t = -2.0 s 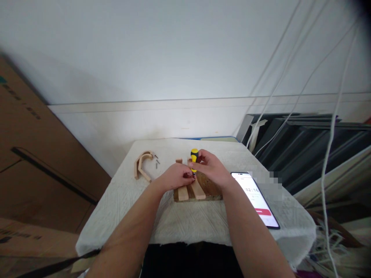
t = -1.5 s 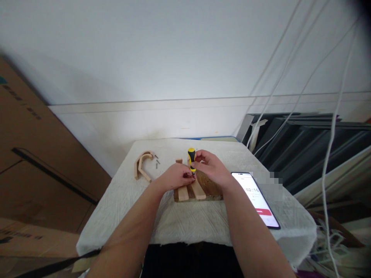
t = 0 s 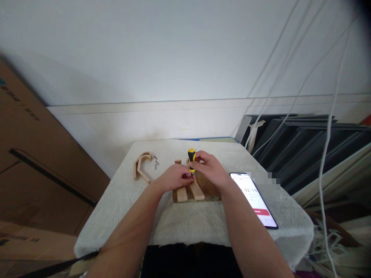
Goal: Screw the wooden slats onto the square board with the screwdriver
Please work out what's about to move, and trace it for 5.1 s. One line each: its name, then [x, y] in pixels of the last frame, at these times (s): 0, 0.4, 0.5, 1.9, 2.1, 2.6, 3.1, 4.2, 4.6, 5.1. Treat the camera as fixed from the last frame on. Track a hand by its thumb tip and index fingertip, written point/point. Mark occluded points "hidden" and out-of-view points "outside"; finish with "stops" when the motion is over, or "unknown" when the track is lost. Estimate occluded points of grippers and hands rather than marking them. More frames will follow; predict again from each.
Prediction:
left hand: [192, 180]/[187, 184] [193, 180]/[186, 184] [192, 180]/[185, 184] [184, 177]/[190, 182] [183, 176]/[190, 179] [185, 174]/[187, 180] stops

